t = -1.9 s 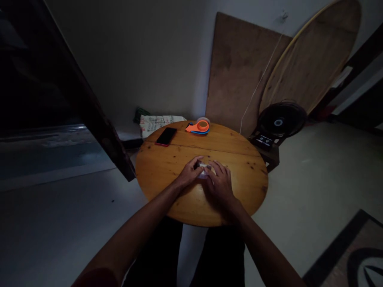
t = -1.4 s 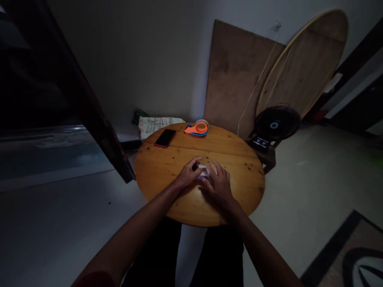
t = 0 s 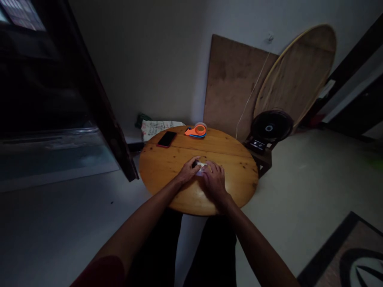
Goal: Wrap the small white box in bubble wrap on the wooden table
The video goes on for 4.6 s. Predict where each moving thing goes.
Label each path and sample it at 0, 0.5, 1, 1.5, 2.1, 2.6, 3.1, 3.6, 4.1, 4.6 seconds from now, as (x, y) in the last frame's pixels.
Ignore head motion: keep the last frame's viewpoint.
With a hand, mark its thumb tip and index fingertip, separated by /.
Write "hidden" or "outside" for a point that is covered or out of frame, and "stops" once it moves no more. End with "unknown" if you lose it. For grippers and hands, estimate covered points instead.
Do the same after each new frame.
left hand: (201, 166)/(201, 158) (201, 166)/(200, 157) (193, 163)/(191, 155) (105, 276)/(108, 262) outside outside outside/(83, 273) (187, 198)/(195, 191) (199, 173)/(202, 167) (201, 168)/(205, 166)
right hand: (204, 173)/(203, 168) (204, 173)/(203, 166) (206, 173)/(205, 166) (224, 167)/(221, 164) (223, 173)/(220, 169) (223, 174)/(219, 172) (221, 175)/(218, 174) (220, 176)/(217, 175) (211, 164)/(210, 161) (204, 156)/(203, 158)

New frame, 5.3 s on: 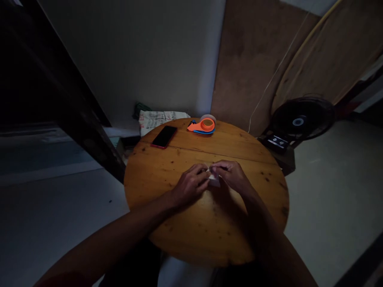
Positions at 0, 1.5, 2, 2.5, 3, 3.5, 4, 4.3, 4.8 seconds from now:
left hand: (209, 180)/(214, 176) (209, 181)/(214, 179) (209, 181)/(215, 176) (209, 181)/(214, 177) (209, 181)/(213, 178) (209, 181)/(214, 178) (209, 181)/(213, 179) (208, 181)/(210, 179) (206, 182)/(208, 171)
right hand: (213, 169)/(209, 169) (219, 180)/(213, 174) (221, 181)/(216, 178) (220, 183)/(213, 175) (223, 178)/(219, 170) (218, 180)/(214, 173) (217, 181)/(212, 172) (217, 181)/(214, 176) (226, 177)/(223, 166)

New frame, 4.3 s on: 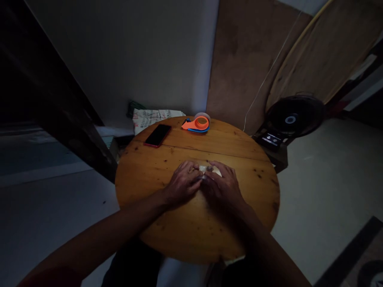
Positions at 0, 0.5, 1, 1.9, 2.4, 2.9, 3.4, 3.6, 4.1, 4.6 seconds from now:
small white box: (203, 172) (205, 175) (207, 174) (204, 178) (203, 178) (205, 180) (206, 181) (206, 179) (207, 185) (207, 187)
bubble wrap sheet: (204, 171) (205, 175) (206, 174) (204, 178) (203, 178) (204, 179) (206, 181) (206, 179) (208, 179) (212, 176)
left hand: (200, 179)/(203, 177) (198, 180)/(200, 169) (204, 181)/(197, 154) (202, 185)/(202, 158) (199, 186)/(203, 159) (199, 188)/(205, 160) (200, 188)/(205, 160) (200, 187)/(204, 159) (208, 190)/(202, 158) (206, 195)/(210, 166)
right hand: (210, 179)/(206, 174) (218, 174)/(215, 164) (209, 183)/(213, 158) (211, 182)/(209, 172) (210, 180)/(206, 178) (214, 172)/(210, 173) (209, 181)/(208, 166) (210, 181)/(207, 168) (215, 166)/(211, 168) (224, 162)/(219, 162)

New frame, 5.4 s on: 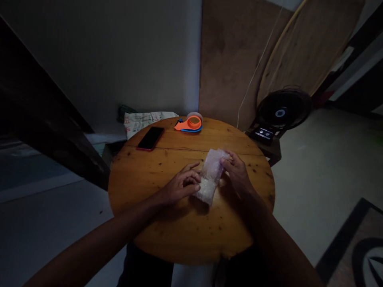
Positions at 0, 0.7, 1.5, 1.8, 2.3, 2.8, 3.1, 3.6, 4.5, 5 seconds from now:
small white box: (205, 192) (201, 184) stops
bubble wrap sheet: (210, 175) (205, 178) (206, 174) (207, 172) (207, 174) (207, 169) (208, 171) (207, 171) (201, 171) (202, 168)
left hand: (201, 188)/(202, 185) (200, 181)/(203, 165) (195, 172)/(197, 165) (199, 171)/(203, 164) (204, 162)/(210, 156) (196, 156)/(193, 154) (205, 168)/(196, 163) (204, 168)/(198, 160) (192, 156)/(190, 154) (184, 151)/(181, 153)
right hand: (222, 159)/(222, 152) (203, 174)/(208, 171) (221, 167)/(219, 164) (215, 158)/(213, 156) (219, 156)/(216, 155) (223, 155)/(222, 157) (220, 156)/(218, 158) (221, 156)/(217, 157) (223, 158)/(221, 160) (226, 156)/(226, 159)

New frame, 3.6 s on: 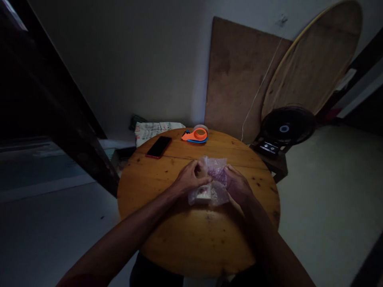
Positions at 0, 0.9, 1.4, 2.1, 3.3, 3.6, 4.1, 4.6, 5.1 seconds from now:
small white box: (204, 194) (204, 194) (204, 194) (204, 194) (204, 194) (204, 194) (205, 193) (206, 192) (232, 184)
bubble wrap sheet: (211, 182) (205, 181) (206, 179) (205, 180) (199, 186) (197, 185) (195, 189) (194, 187) (203, 197)
left hand: (208, 179)/(202, 171) (197, 166)/(195, 164) (189, 161)/(186, 163) (188, 165)/(187, 162) (187, 165)/(188, 161) (187, 164)/(188, 159) (185, 164)/(187, 160) (188, 166)/(192, 160) (213, 212)/(217, 187)
right hand: (224, 168)/(221, 169) (226, 169)/(225, 172) (229, 168)/(229, 171) (232, 170)/(232, 167) (210, 231)/(206, 235) (215, 205)/(214, 207) (206, 199)/(204, 188) (210, 201)/(208, 183) (234, 189)/(234, 180)

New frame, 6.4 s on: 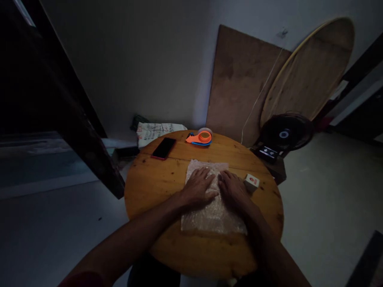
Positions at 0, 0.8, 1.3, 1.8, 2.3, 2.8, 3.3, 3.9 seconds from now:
left hand: (217, 196)/(216, 178) (218, 200)/(208, 172) (208, 182)/(199, 168) (207, 184)/(196, 167) (202, 183)/(195, 165) (225, 216)/(220, 185) unknown
right hand: (221, 181)/(220, 174) (217, 172)/(220, 172) (217, 173)/(220, 170) (217, 173)/(221, 169) (220, 173)/(221, 168) stops

